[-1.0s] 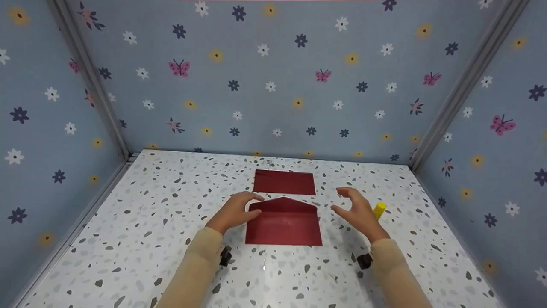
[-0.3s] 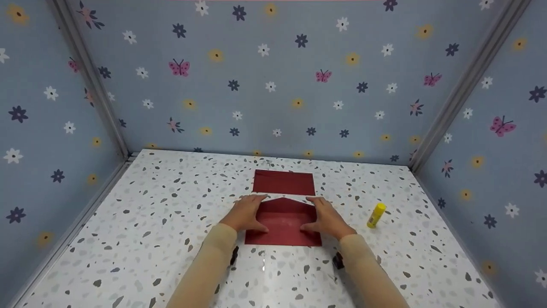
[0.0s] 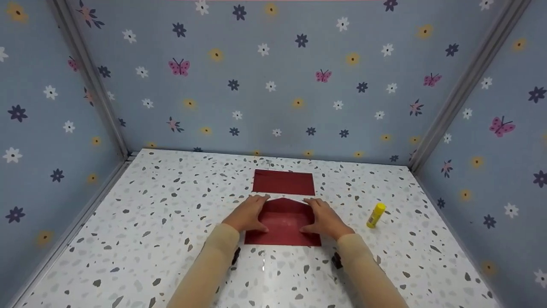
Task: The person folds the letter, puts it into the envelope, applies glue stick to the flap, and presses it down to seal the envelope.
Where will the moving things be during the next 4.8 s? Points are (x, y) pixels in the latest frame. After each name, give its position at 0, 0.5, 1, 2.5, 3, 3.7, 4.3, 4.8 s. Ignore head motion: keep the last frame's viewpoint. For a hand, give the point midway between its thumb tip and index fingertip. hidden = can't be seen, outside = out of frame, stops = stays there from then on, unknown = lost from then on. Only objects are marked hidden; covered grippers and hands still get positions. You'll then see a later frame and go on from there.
left hand: (264, 208) (266, 217) (269, 225) (261, 222) (267, 222) stops
right hand: (296, 210) (293, 217) (290, 224) (298, 219) (287, 222) (288, 224) (294, 222) (300, 221)

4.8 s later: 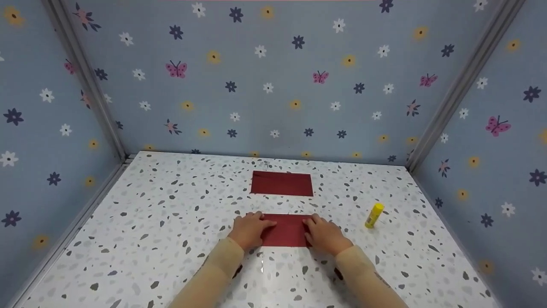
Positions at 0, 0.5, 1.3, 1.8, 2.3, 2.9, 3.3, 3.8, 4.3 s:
dark red envelope: (281, 230) (281, 230) (282, 230) (282, 230) (281, 230) (281, 223) (280, 216) (282, 212) (282, 211)
left hand: (263, 227) (252, 225) (256, 225) (262, 226) (257, 236) (256, 227) (256, 220) (256, 215) (256, 215)
right hand: (298, 222) (300, 223) (300, 224) (292, 225) (300, 236) (299, 230) (298, 222) (299, 218) (300, 218)

